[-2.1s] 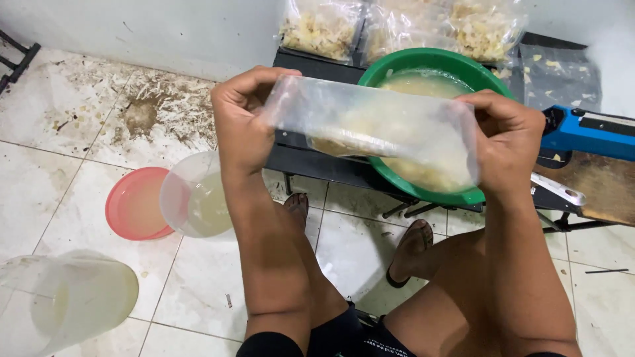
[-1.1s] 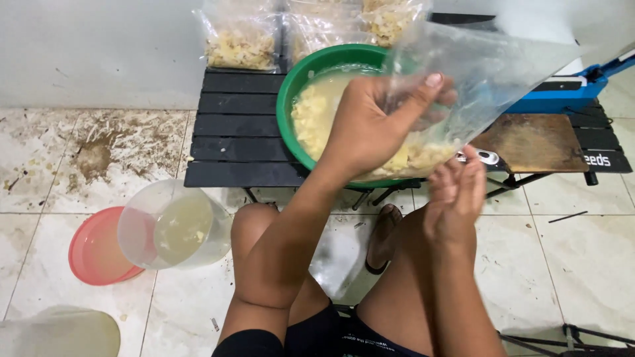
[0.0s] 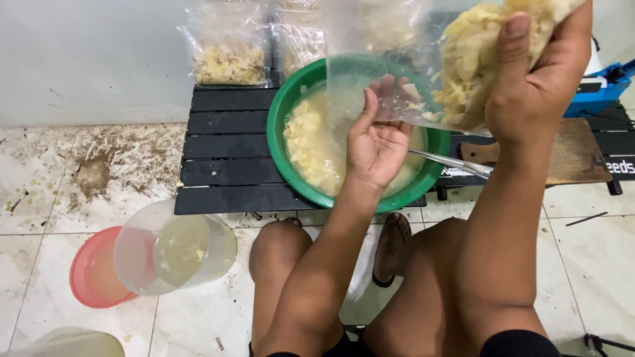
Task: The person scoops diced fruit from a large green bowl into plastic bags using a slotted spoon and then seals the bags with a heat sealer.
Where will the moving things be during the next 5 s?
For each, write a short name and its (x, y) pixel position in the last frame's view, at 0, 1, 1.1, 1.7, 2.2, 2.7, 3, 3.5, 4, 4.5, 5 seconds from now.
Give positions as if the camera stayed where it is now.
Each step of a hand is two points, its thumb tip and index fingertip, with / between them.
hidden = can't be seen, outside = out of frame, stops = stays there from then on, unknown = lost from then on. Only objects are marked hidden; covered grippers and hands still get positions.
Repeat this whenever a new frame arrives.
clear plastic bag of diced fruit: (451, 60) (429, 65) (426, 64) (418, 66) (431, 66) (434, 66) (434, 69) (432, 70) stops
left hand: (366, 93)/(374, 83) (380, 97)/(387, 88) (378, 96)/(390, 90) (375, 95)/(392, 88) (363, 89)/(383, 81) (363, 93)/(384, 96) (362, 94)/(380, 86) (380, 99)/(380, 88) (382, 103)/(387, 92) stops
right hand: (519, 18)/outside outside outside outside outside/(494, 19) outside/(506, 12) outside/(496, 25) (521, 3)/(495, 20) (492, 7)/(496, 10) (481, 11)/(494, 7) (487, 11)/(504, 6)

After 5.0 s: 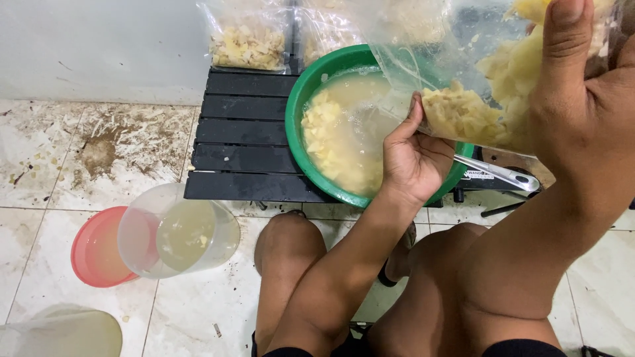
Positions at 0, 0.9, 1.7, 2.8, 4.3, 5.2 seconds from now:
right hand: (572, 6)/(587, 2) (570, 8)/(571, 7) (569, 7)/outside (565, 10)/outside (557, 11)/(569, 18) (579, 15)/(575, 8)

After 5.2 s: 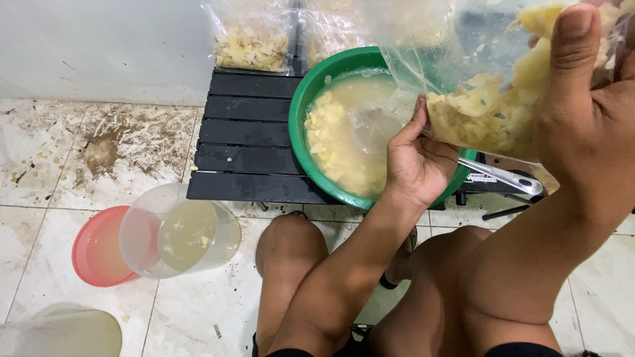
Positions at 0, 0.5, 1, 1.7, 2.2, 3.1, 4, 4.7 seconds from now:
clear plastic bag of diced fruit: (478, 77) (484, 77) (473, 79) (439, 87) (402, 86) (479, 120) outside (606, 121)
left hand: (421, 111)/(426, 94) (417, 103)/(426, 93) (359, 82)/(391, 64) (478, 19)/outside (329, 17)/(326, 19) (415, 92)/(422, 98) outside/(621, 119) (581, 70)/(565, 87)
right hand: (580, 20)/(576, 13) (613, 22)/(595, 8) (623, 61)/(575, 43) (455, 116)/(450, 113) (454, 118)/(457, 113) (562, 121)/(543, 129) outside outside

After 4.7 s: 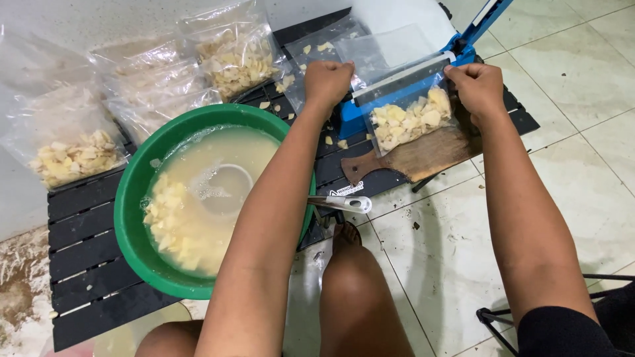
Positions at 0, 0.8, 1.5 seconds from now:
clear plastic bag of diced fruit: (402, 94) (403, 92) (391, 116)
blue heat sealer: (412, 79) (412, 79) (392, 77)
left hand: (350, 64)/(350, 82) (346, 73)/(349, 82) (339, 75)/(335, 84)
right hand: (450, 69)/(449, 78) outside (370, 80)/(354, 58)

